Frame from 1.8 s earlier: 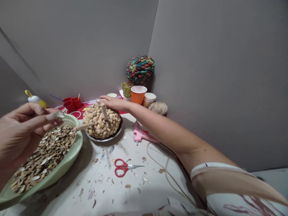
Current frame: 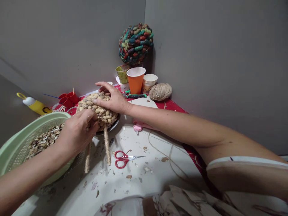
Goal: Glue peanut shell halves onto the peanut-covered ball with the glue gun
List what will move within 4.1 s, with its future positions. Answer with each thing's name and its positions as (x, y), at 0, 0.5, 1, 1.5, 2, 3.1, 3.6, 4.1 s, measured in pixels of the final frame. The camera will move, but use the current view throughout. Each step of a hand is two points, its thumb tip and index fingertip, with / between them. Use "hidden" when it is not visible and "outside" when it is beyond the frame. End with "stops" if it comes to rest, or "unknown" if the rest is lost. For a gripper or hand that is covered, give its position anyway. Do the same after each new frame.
pink glue gun: (140, 125) (140, 125) (140, 125) (140, 125) (140, 125) (136, 124) (151, 98) (131, 60)
left hand: (94, 122)/(95, 124) (98, 122)/(100, 122) (98, 122)/(100, 122) (89, 117)/(85, 105) (69, 103)/(59, 86) (59, 134)/(61, 128) (62, 139)/(66, 133) unknown
right hand: (92, 102)/(95, 86) (93, 103)/(95, 88) (97, 102)/(96, 90) (102, 105)/(97, 90) (108, 104)/(100, 83) (147, 126)/(141, 117) (159, 106)/(158, 89) (145, 62)/(155, 69)

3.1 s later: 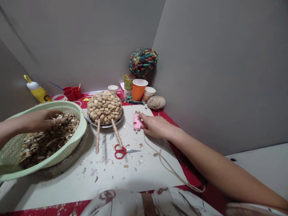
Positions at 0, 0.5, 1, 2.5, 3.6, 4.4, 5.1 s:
pink glue gun: (138, 122) (160, 99) (166, 69) (137, 93) (129, 100) (132, 102) (134, 103)
left hand: (67, 119)/(64, 116) (64, 126)/(67, 122) unknown
right hand: (145, 127)/(140, 119) (160, 109)/(160, 96) (164, 73)/(166, 80) (130, 102)/(134, 111) (126, 108)/(130, 117) (127, 111)/(129, 119) (127, 113)/(130, 119)

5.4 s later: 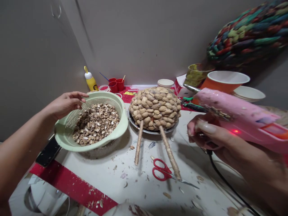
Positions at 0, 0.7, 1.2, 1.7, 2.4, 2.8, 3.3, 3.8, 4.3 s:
pink glue gun: (238, 117) hidden (262, 152) outside hidden (279, 149) outside (265, 137) hidden
left hand: (85, 105)/(88, 98) (167, 122)/(166, 88) (264, 150)/(238, 106) (272, 169)/(235, 107) (233, 111)/(187, 76) (277, 151)/(228, 111) unknown
right hand: (193, 125)/(191, 133) (228, 144)/(219, 133) (210, 151)/(227, 158) (234, 156)/(222, 157) unknown

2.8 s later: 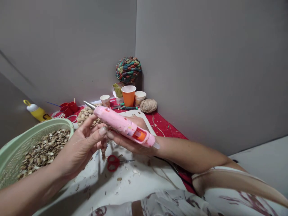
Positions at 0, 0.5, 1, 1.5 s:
pink glue gun: (123, 127) (125, 113) (122, 123) (127, 117)
left hand: (108, 130)/(106, 117) (91, 122)/(95, 110) (87, 126)/(93, 113) (105, 143)/(108, 132)
right hand: (104, 138)/(107, 136) (109, 122)/(120, 126) (108, 129)/(116, 130) (106, 129)/(115, 141)

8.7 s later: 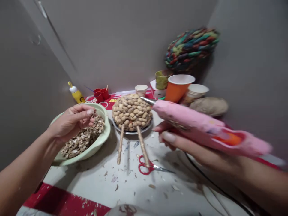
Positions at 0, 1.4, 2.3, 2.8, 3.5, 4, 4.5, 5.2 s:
pink glue gun: hidden (189, 126) (203, 115) (213, 124) (180, 143) (193, 127) (206, 112) (216, 147)
peanut shell half: hidden (161, 133) (144, 117) (137, 115) (142, 116) (145, 117) (138, 110) (133, 109)
left hand: (96, 113)/(93, 112) (169, 138)/(154, 130) (148, 115)/(140, 110) (142, 116)/(133, 108) (161, 130)/(150, 121) (148, 119)/(137, 110) (140, 114)/(132, 104) (135, 114)/(128, 106)

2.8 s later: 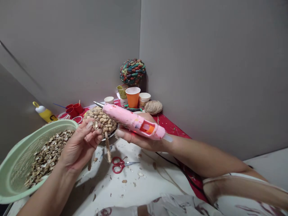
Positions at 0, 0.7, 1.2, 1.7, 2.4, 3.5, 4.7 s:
pink glue gun: (133, 122) (120, 137) (126, 126) (132, 116) (132, 135) (129, 137) (129, 135)
peanut shell half: (95, 125) (99, 125) (101, 125) (94, 122) (89, 122) (92, 125) (91, 124)
left hand: (97, 125)/(93, 120) (110, 132)/(106, 127) (100, 127)/(97, 121) (93, 124)/(91, 117) (89, 125)/(85, 120) (92, 126)/(83, 118) (92, 127)/(81, 118)
right hand: (114, 132)/(125, 135) (115, 144)/(120, 140) unknown

